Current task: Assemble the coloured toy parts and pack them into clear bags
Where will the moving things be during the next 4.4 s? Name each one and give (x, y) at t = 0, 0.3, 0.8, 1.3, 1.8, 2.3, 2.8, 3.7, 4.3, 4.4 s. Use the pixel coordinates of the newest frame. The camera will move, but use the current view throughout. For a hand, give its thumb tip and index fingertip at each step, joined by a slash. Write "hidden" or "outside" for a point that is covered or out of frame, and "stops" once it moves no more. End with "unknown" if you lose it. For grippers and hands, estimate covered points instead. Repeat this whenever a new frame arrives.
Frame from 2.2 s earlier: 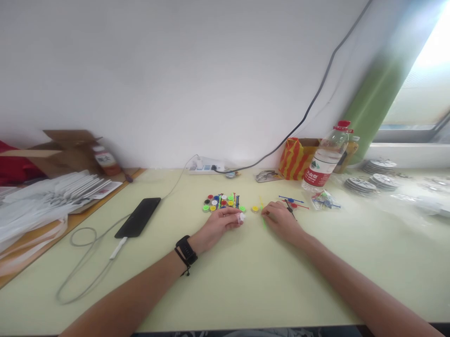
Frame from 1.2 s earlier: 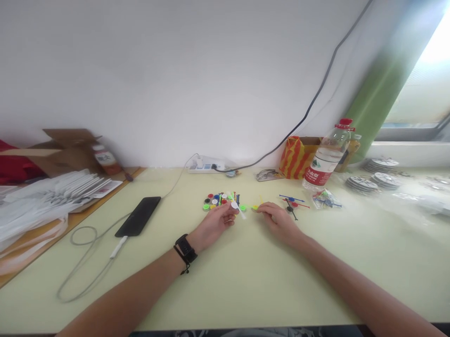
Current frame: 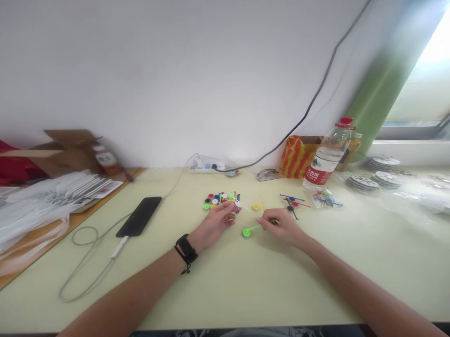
white disc-and-stick toy: (238, 205) (239, 210) (249, 219) (248, 217) (253, 220) (278, 207) (285, 211) stops
green toy disc: (246, 233) (246, 233) (246, 233) (246, 233) (246, 232) (243, 225) (244, 222) (244, 222) (249, 220) (247, 219)
green toy stick: (255, 227) (265, 223) (257, 221) (259, 221) (260, 219) (283, 203) (243, 226) (246, 223) (249, 231) (250, 230)
left hand: (234, 205)/(236, 207) (239, 212)/(238, 211) (249, 227)/(246, 223) (249, 224)/(246, 221) (253, 239)/(252, 221) (250, 233)/(248, 229) (251, 231)/(251, 222) (248, 227)/(248, 223) (248, 227)/(248, 220) (247, 224)/(247, 218)
right hand: (258, 220)/(269, 232) (262, 212)/(277, 220) (253, 223)/(249, 217) (254, 227)/(256, 221) (257, 222)/(257, 220) (276, 207)/(280, 205) (256, 221)/(250, 223) (255, 225)/(257, 228) (259, 216)/(255, 209) (258, 217)/(254, 214)

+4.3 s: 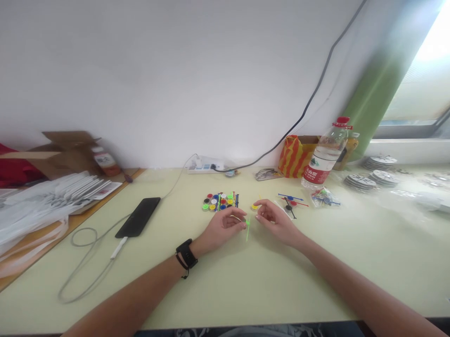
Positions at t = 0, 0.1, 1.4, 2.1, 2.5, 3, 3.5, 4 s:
green toy disc: (247, 220) (246, 219) (240, 213) (238, 213) (238, 213) (238, 213) (239, 213) (242, 214)
green toy stick: (247, 230) (249, 229) (239, 214) (241, 215) (233, 220) (241, 223) (236, 221) (244, 216)
yellow toy disc: (255, 207) (255, 207) (255, 207) (255, 207) (255, 207) (255, 207) (248, 221) (245, 234)
yellow toy stick: hidden hidden (261, 202) (265, 207) (263, 207) (261, 206) (257, 220) (265, 224)
left hand: (247, 226)/(247, 219) (246, 224)/(246, 218) (239, 212)/(238, 209) (236, 213)/(237, 209) (236, 212)/(237, 209) (236, 212)/(237, 209) (236, 212)/(237, 209) (240, 215)/(242, 210)
right hand: (257, 216)/(253, 209) (256, 217)/(253, 214) (264, 217)/(260, 204) (270, 213)/(268, 216) (269, 211)/(263, 208) (269, 211)/(261, 210) (266, 223)/(258, 224) (252, 234)/(245, 212)

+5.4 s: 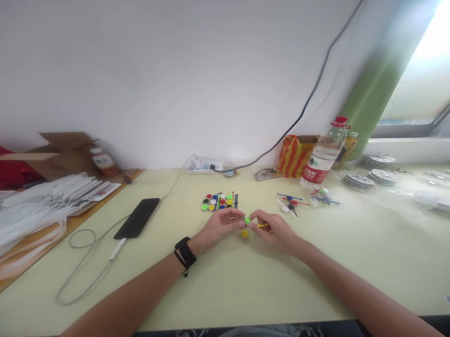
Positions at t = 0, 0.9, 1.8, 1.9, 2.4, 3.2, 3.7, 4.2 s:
green toy disc: (247, 221) (276, 203) (276, 209) stops
green toy stick: (250, 230) hidden hidden (282, 215) stops
yellow toy disc: (245, 234) (244, 233) (243, 227) (242, 225) (240, 221) (243, 223) (242, 224) (245, 220)
yellow toy stick: (262, 226) hidden hidden hidden (256, 211) (251, 221) (249, 222) (247, 230)
left hand: (244, 225)/(245, 217) (248, 238)/(248, 234) (249, 234)/(246, 230) (249, 232)/(245, 226) (246, 228)/(244, 220) (248, 229)/(249, 222) (247, 230)/(247, 227) (245, 224)/(243, 216)
right hand: (253, 226)/(251, 224) (278, 208)/(281, 210) (274, 200)/(279, 207) (277, 198)/(273, 206) (262, 215)/(248, 200) (249, 225)/(249, 222) (250, 225)/(249, 222) (254, 218)/(251, 212)

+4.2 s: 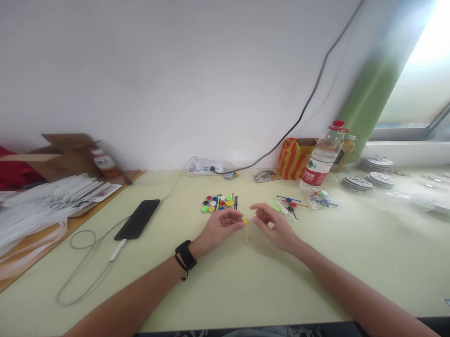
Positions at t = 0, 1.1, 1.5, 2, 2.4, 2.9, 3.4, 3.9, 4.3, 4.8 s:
right hand: (254, 219)/(250, 213) (249, 228)/(249, 223) (254, 227)/(251, 208) (250, 227)/(254, 225) (251, 227)/(249, 212) (264, 207)/(276, 232) (254, 221)/(250, 224) (255, 222)/(249, 226) (252, 220)/(250, 217) (253, 221)/(249, 212)

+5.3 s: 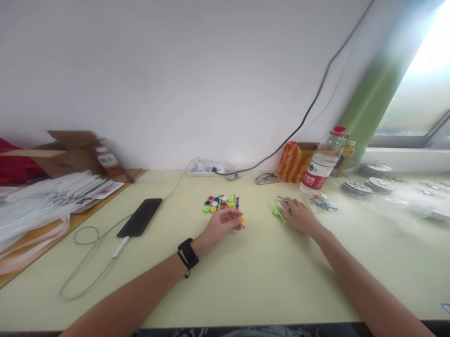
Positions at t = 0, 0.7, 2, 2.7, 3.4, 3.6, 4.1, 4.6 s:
white disc-and-stick toy: (285, 213) (285, 213) (254, 237) (259, 238) (255, 239) (259, 238) stops
green toy disc: (276, 213) (251, 262) (254, 241) stops
green toy stick: (281, 216) (248, 263) (261, 236) (262, 238) (263, 243) stops
yellow toy disc: (244, 220) (238, 215) (248, 233) stops
yellow toy stick: (242, 225) (246, 219) (254, 230) (250, 232) (253, 232) (249, 231) (242, 230) (242, 230)
blue disc-and-stick toy: (289, 202) (289, 202) (242, 240) (235, 242) (234, 240) stops
red disc-and-stick toy: (293, 207) (293, 207) (257, 232) (245, 238) stops
black disc-and-stick toy: (291, 211) (291, 211) (267, 242) stops
clear plastic bag: hidden hidden hidden (228, 175) (231, 170) (236, 162) (248, 179) (248, 186)
left hand: (243, 220)/(243, 216) (244, 221)/(235, 221) (253, 249)/(256, 232) (254, 250)/(256, 231) (254, 247)/(256, 227) (249, 234)/(250, 213) (235, 168)/(229, 155) (241, 190)/(240, 190)
right hand: (280, 207)/(283, 199) (257, 222)/(253, 222) (258, 244)/(253, 233) (256, 213)/(256, 215) (234, 176)/(234, 169) (244, 163)/(241, 158) (255, 170)/(252, 170) (248, 174)/(248, 172)

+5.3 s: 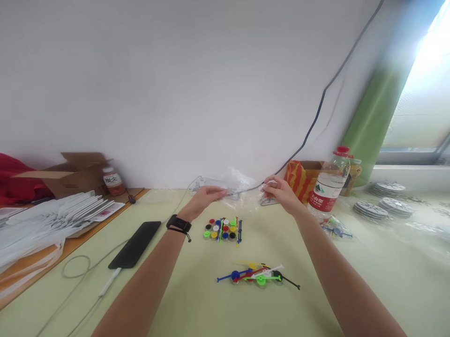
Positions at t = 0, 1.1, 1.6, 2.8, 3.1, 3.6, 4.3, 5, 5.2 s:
clear plastic bag: (244, 189) (241, 206) (245, 204) (254, 212) (252, 216) (248, 213) (250, 206) (249, 211) (248, 212)
left hand: (227, 193)/(228, 193) (229, 213)/(231, 208) (234, 205)/(234, 199) (248, 216)/(248, 219) (240, 217)/(245, 212) (245, 215)/(235, 211) (249, 213)/(247, 210) (249, 208)/(251, 212) (251, 207)/(251, 215)
right hand: (263, 189)/(263, 187) (251, 210)/(251, 205) (256, 205)/(254, 199) (259, 209)/(251, 202) (265, 227)/(256, 221) (257, 217)/(250, 210) (261, 205)/(262, 202) (258, 220)/(248, 215) (257, 225)/(243, 212)

